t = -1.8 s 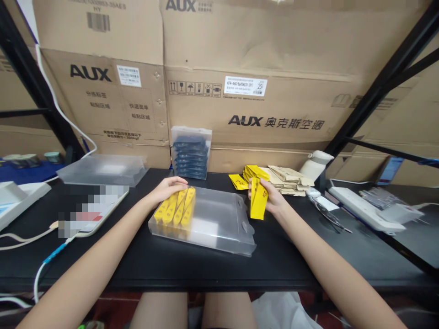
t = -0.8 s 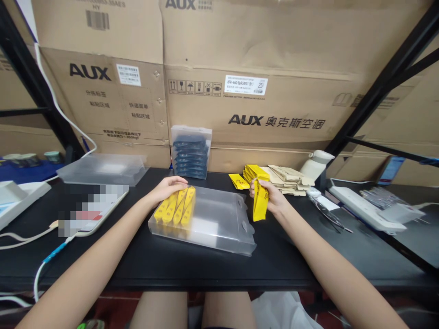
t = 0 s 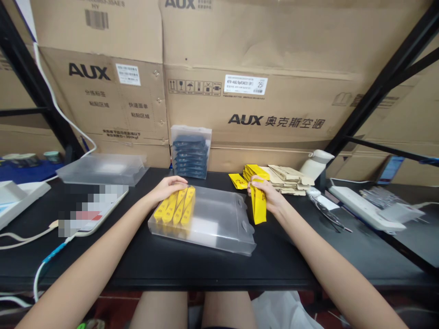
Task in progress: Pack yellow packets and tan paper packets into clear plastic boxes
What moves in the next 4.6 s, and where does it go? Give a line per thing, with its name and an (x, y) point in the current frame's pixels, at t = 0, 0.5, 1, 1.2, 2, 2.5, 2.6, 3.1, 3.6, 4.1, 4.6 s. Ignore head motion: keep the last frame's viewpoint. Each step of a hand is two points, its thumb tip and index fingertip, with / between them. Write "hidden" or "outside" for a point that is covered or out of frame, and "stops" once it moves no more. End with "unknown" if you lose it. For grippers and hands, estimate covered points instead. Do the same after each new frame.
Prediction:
yellow packet: (259, 201) (259, 204) (259, 206) (260, 206) (269, 203) (265, 196) (268, 196) (268, 198) (266, 196) (263, 195) (253, 190)
right hand: (251, 183)/(253, 179) (248, 184)/(251, 183) (252, 180)/(250, 185) (254, 181)/(249, 184) (252, 178)/(248, 188) (252, 173)/(252, 182) (252, 175)/(254, 182) (250, 177)/(256, 183) unknown

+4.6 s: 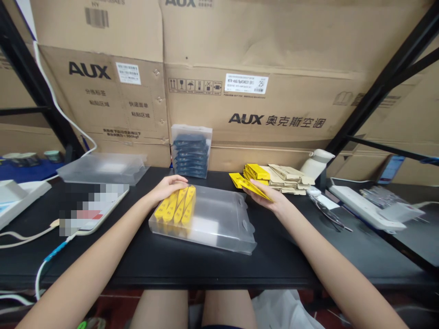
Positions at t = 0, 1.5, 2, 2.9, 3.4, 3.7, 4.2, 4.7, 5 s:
clear plastic box with yellow packets: (202, 218) (201, 207) (201, 206) (221, 221) (228, 223) (227, 223) stops
yellow packet: (254, 189) (269, 206) (250, 211) (223, 204) (217, 212) (214, 214) (210, 214) stops
left hand: (188, 185)/(188, 183) (185, 181)/(183, 180) (185, 181)/(183, 180) (196, 189)/(197, 190) (199, 191)/(201, 192) stops
right hand: (248, 181)/(247, 179) (261, 200)/(254, 195) (259, 212)/(242, 199) (226, 208)/(220, 198) (216, 225)/(213, 205) (215, 230)/(212, 201) (215, 241)/(210, 199) (211, 234)/(211, 200) (214, 226)/(212, 201)

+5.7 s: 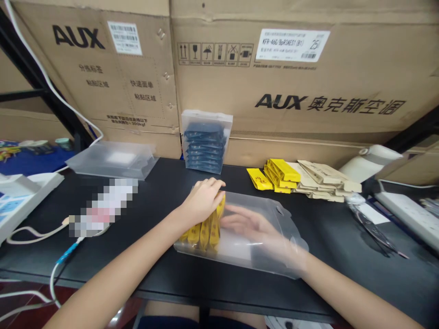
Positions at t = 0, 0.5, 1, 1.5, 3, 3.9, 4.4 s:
clear plastic box with yellow packets: (238, 231) (237, 230) (230, 220) (221, 227) stops
yellow packet: (219, 219) (218, 219) (214, 214) (211, 218) stops
yellow packet: (259, 179) (259, 179) (259, 179) (259, 179) (257, 183) (253, 185) (247, 184)
left hand: (224, 191)/(226, 188) (229, 197)/(226, 195) (221, 193)/(217, 192) stops
right hand: (238, 229)/(226, 207) (237, 226)/(224, 211) (265, 206)/(252, 190) (270, 192)/(275, 191) (259, 196)/(260, 194) (263, 199)/(263, 183) (261, 195)/(261, 198)

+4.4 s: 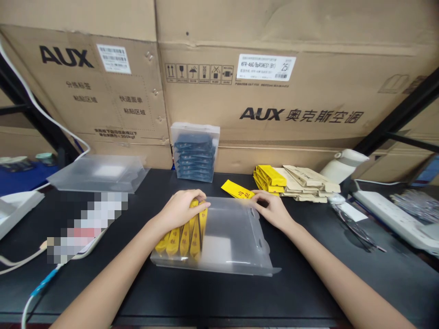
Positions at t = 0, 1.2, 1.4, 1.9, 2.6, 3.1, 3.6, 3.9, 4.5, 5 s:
yellow packet: (238, 191) (245, 193) (244, 193) (245, 186) (249, 186) (253, 182) (253, 183) (254, 184) (250, 187) (259, 184)
right hand: (252, 201)/(251, 204) (247, 202)/(250, 192) (248, 202)/(247, 191) (252, 195)/(247, 186) (255, 194)/(258, 182) (261, 185)/(255, 187) (260, 189)/(253, 182) (264, 186)/(253, 180) (258, 190)/(251, 182) (265, 187)/(264, 182)

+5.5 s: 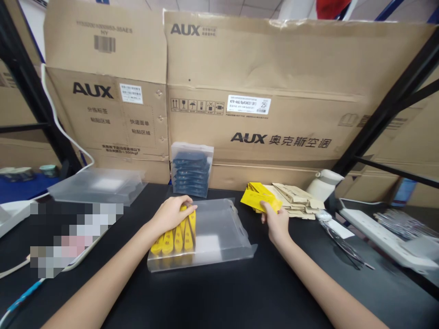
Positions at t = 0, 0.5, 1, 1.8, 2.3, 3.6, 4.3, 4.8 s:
clear plastic box with yellow packets: (200, 233) (198, 231) (200, 230) (199, 231) (199, 235) (218, 242) stops
yellow packet: (192, 225) (190, 224) (191, 222) (192, 222) (192, 224) (207, 230) stops
yellow packet: (259, 199) (250, 212) (244, 211) (227, 218) (222, 217) (217, 241) (213, 239) (212, 242)
left hand: (196, 206)/(193, 205) (194, 203)/(191, 203) (194, 204)/(190, 204) (195, 204)/(192, 205) (184, 190)/(185, 191) (201, 213)/(194, 210) stops
right hand: (260, 201)/(263, 204) (256, 207)/(258, 210) (252, 206)/(249, 206) (239, 225)/(231, 215) (228, 225)/(228, 219) (232, 271)/(230, 261) (227, 253)/(214, 223) (230, 257)/(213, 236)

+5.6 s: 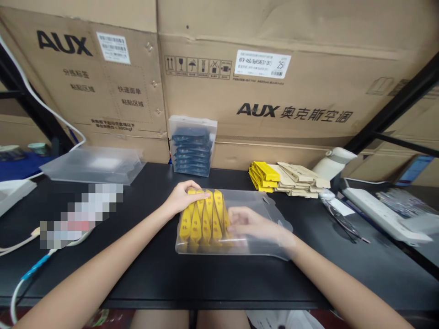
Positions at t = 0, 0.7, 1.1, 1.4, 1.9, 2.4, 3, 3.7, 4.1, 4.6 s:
clear plastic box with yellow packets: (231, 222) (231, 224) (232, 225) (232, 225) (232, 225) (230, 222) (228, 219) (214, 216) (215, 218) (217, 223)
yellow packet: (219, 211) (220, 213) (221, 214) (220, 214) (220, 213) (217, 211) (215, 208) (210, 205) (210, 207) (213, 211)
yellow packet: (226, 222) (227, 221) (229, 224) (229, 223) (228, 225) (223, 223) (222, 220) (216, 216) (216, 217) (218, 223)
yellow packet: (267, 171) (267, 171) (267, 171) (267, 171) (267, 171) (267, 171) (267, 171) (267, 171) (268, 171) (291, 164)
left hand: (210, 195)/(203, 193) (211, 196)/(203, 194) (210, 196)/(203, 194) (211, 196)/(203, 194) (211, 196)/(203, 194) (209, 193)/(201, 192) (207, 193)/(200, 192) (197, 189)/(193, 189) (198, 190)/(194, 189) (200, 193)/(196, 192)
right hand: (229, 232)/(234, 228) (230, 232)/(234, 227) (229, 238)/(236, 225) (231, 239)/(232, 222) (232, 249)/(227, 221) (230, 227)/(225, 211) (230, 225)/(219, 206) (269, 179)/(266, 176) (266, 179)/(270, 170) (296, 175)/(306, 164)

